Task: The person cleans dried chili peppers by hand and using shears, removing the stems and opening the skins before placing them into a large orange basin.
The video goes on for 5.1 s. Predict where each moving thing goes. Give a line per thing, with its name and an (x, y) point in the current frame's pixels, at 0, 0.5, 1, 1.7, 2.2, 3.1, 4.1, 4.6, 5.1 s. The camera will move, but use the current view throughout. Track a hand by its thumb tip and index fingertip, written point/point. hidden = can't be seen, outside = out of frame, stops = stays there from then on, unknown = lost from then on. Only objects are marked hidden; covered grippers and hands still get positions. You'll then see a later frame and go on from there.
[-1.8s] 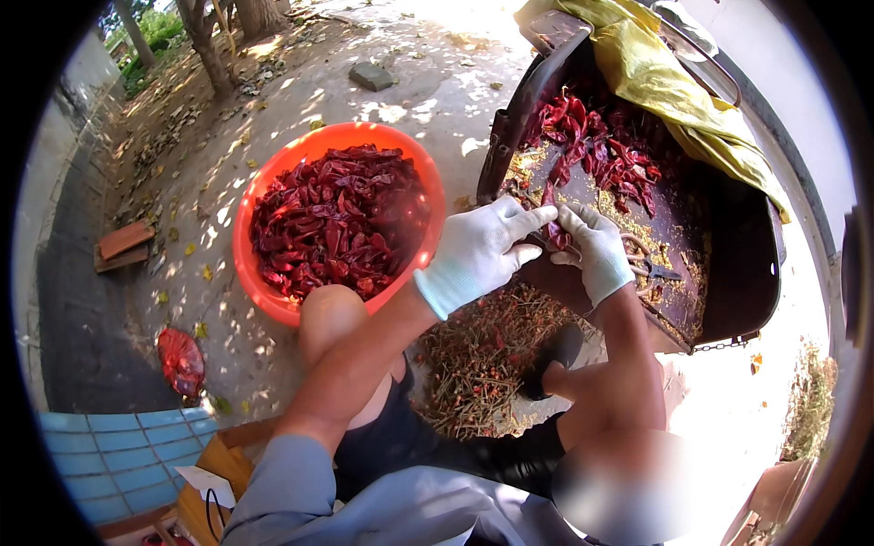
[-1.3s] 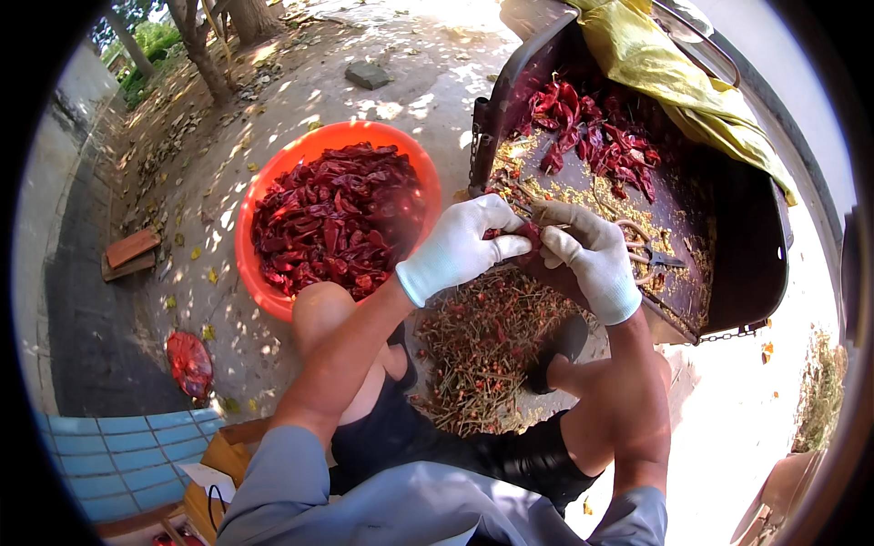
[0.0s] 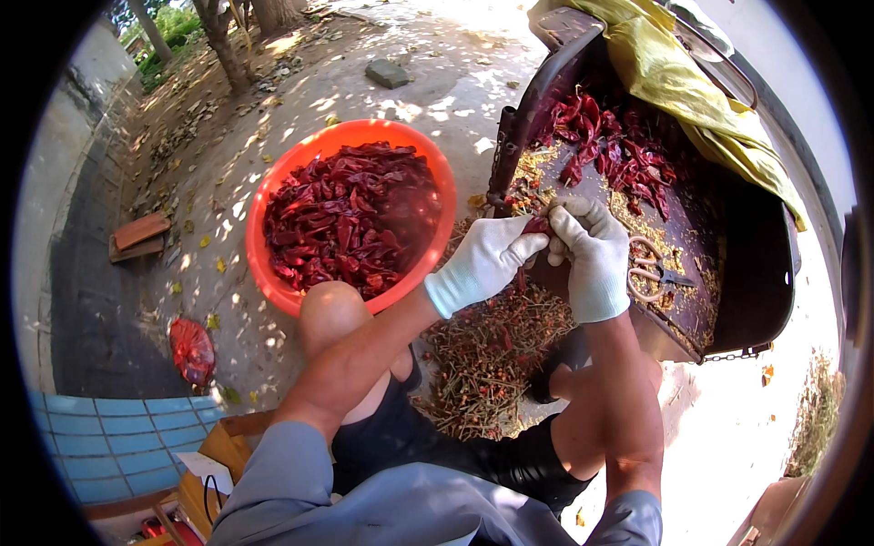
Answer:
dried red chili pepper: (535, 228) (531, 242) (521, 238) (509, 231) (500, 244) hidden hidden hidden hidden
dried red chili pepper: (572, 169) (572, 169) (572, 169) (572, 169) (574, 170) (521, 237) hidden hidden hidden
left hand: (550, 239)/(545, 239) (526, 252)/(521, 239) (536, 232)/(531, 235) (510, 221)/(526, 213) (504, 233)/(517, 204) (535, 255)/(531, 220) (383, 184)/(375, 140) (452, 207)/(452, 188) (551, 239)/(550, 210)
right hand: (556, 213)/(551, 208) (545, 233)/(548, 228) (549, 203)/(544, 202) (591, 188)/(586, 174) (576, 185)/(570, 177) (555, 232)/(551, 218) (656, 212)/(653, 195) (630, 208)/(627, 201) (587, 220)/(575, 205)

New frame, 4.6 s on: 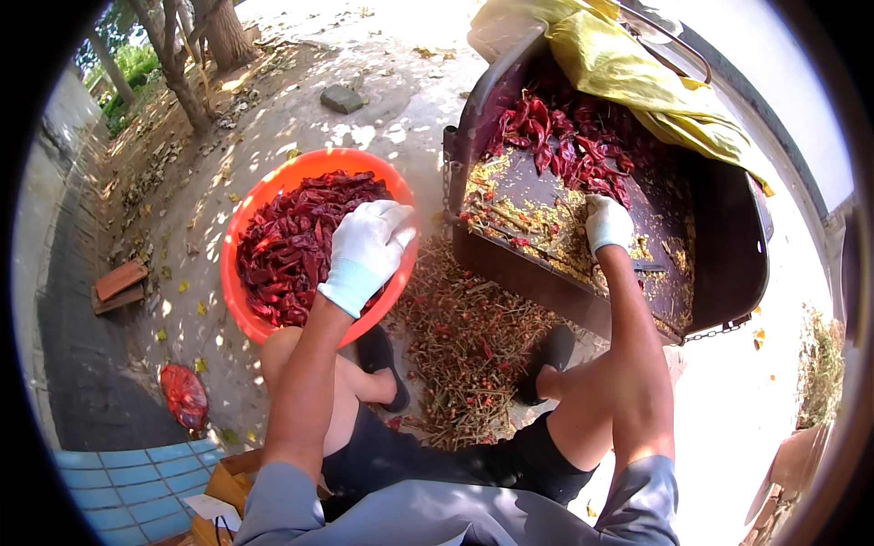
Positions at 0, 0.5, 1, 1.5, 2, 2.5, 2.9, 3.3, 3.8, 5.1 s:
small dried chili piece: hidden (522, 223) (500, 233) (493, 244) (487, 228) (480, 240) hidden hidden hidden hidden
long dried red chili pepper: hidden hidden hidden hidden hidden hidden hidden (575, 178) (549, 191) (551, 264)
left hand: (409, 231)/(407, 213) (507, 250)/(503, 222) (496, 240)/(495, 226) (488, 244)/(483, 239) (488, 238)/(485, 207) (479, 247)/(478, 249) (330, 198)/(328, 182) (394, 224)/(388, 218) (467, 235)/(466, 225) (497, 222)/(493, 212)
right hand: (590, 203)/(587, 197) (542, 226)/(530, 212) (514, 243)/(513, 229) (505, 244)/(504, 247) (507, 228)/(503, 239) (499, 236)/(499, 245) (526, 231)/(519, 215) (599, 195)/(585, 166) (569, 191)/(567, 179) (566, 216)/(563, 194)

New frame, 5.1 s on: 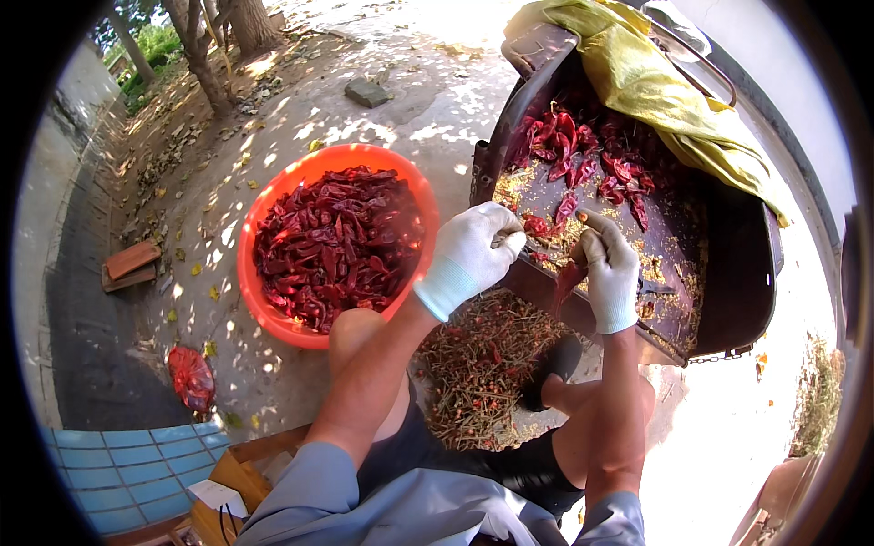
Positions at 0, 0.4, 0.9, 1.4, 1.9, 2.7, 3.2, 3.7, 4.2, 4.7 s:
long dried red chili pepper: (567, 281) (536, 298) (528, 298) (532, 312) (566, 296) (524, 293) (538, 311) (541, 278) (529, 279) (525, 278)
left hand: (519, 238)/(515, 228) (523, 242)/(523, 230) (515, 254)/(525, 234) (518, 255)/(522, 242) (502, 239)/(510, 229) (517, 251)/(526, 262) (527, 263)/(530, 265) (516, 251)/(533, 253) (539, 294)/(531, 272) (521, 282)/(522, 256)
right hand: (586, 237)/(584, 215) (544, 253)/(540, 244) (532, 257)/(538, 244) (539, 247)/(530, 254) (591, 237)/(583, 239) (529, 263)/(531, 249) (546, 250)/(539, 253) (567, 237)/(566, 226) (539, 252)/(544, 224) (532, 267)/(542, 264)

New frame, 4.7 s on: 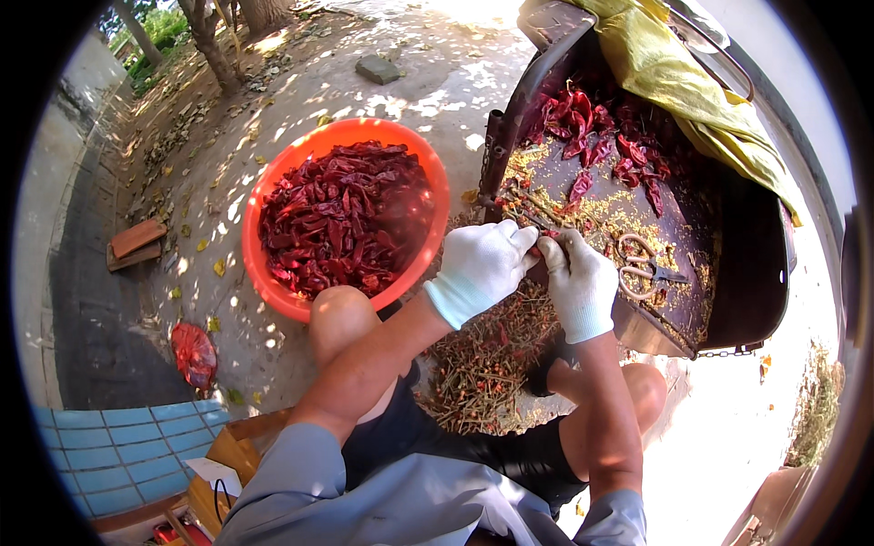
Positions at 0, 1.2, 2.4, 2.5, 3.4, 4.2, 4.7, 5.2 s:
long dried red chili pepper: (538, 255) (486, 230) (528, 250) (534, 264) (511, 258) hidden hidden hidden
dried red chili pepper: (579, 186) (580, 186) (556, 244) (557, 255) (551, 260) hidden hidden hidden
left hand: (533, 259)/(535, 232) (480, 191)/(500, 201) (557, 257)/(552, 236) (557, 270)/(552, 248) (542, 264)/(544, 248) (339, 161)/(332, 141) (458, 220)/(463, 198) (496, 233)/(503, 213)
right hand: (545, 244)/(556, 242) (584, 212)/(578, 192) (574, 275)/(589, 246) (567, 267)/(581, 239) (575, 249)/(562, 245) (609, 255)/(610, 245) (646, 180)/(662, 171) (602, 177)/(606, 160)

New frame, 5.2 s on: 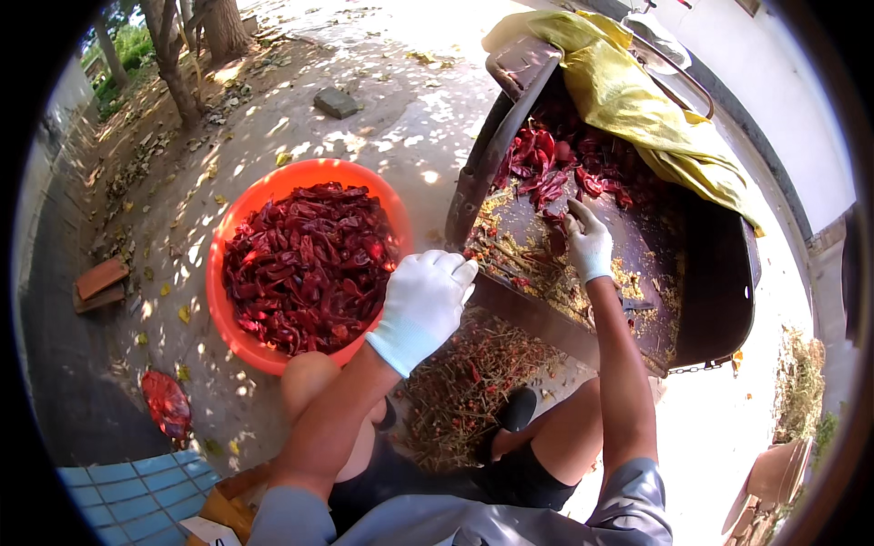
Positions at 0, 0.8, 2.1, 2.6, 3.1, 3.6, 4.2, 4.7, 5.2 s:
metal shears: (624, 304) (624, 304) (624, 304) (624, 304) (624, 304) (624, 304) (645, 309) (577, 373) (546, 346)
small dried chili piece: (557, 235) (553, 272) (532, 311) (589, 334) (590, 319) (590, 321) (633, 347) (587, 448) (502, 420)
left hand: (468, 289)/(474, 269) (527, 307)/(540, 281) (520, 315)/(531, 305) (511, 306)/(518, 294) (515, 314)/(523, 305) (525, 325)/(532, 316) (539, 327)/(545, 321) (538, 345)/(547, 310) (530, 365)/(555, 316)
right hand: (567, 217)/(571, 200) (570, 273)/(528, 283) (531, 318)/(527, 298) (584, 336)/(594, 324) (612, 317)/(600, 315) (583, 333)/(589, 321) (649, 348)/(644, 343) (571, 465)/(571, 441) (497, 439)/(503, 417)

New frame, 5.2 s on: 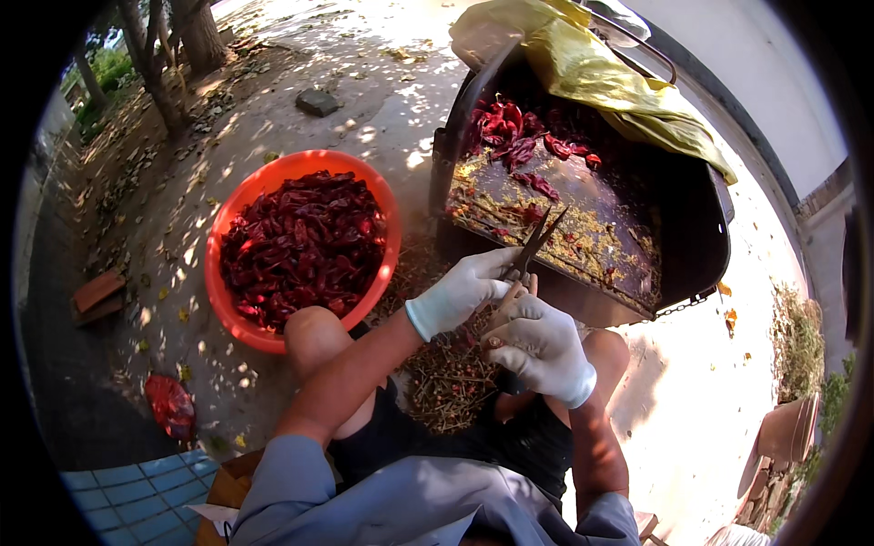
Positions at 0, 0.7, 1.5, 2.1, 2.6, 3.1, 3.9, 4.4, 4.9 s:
metal shears: (523, 263) (505, 274) (509, 292) (505, 304) (580, 259) (585, 235) stops
small dried chili piece: (493, 343) (560, 282) (542, 286) (523, 302) hidden hidden hidden hidden hidden
short dark red chili pepper: (533, 213) (533, 213) (533, 213) (533, 213) (533, 213) (533, 213) (513, 265) (510, 268) (518, 290)
left hand: (514, 296)/(533, 253) (515, 293)/(516, 267) (504, 304)/(519, 269) (491, 322)/(491, 304) (501, 287)/(506, 253) (497, 288)/(504, 261) (509, 281)/(518, 245) (510, 276)/(513, 259) (509, 291)/(519, 273)
right hand: (491, 361)/(494, 341) (563, 290)/(553, 282) (539, 294)/(539, 287) (522, 298)/(510, 298) (615, 238)/(606, 245) (556, 227)/(564, 225) (522, 275)/(522, 281) (519, 276)/(518, 254) (547, 251)/(535, 254)

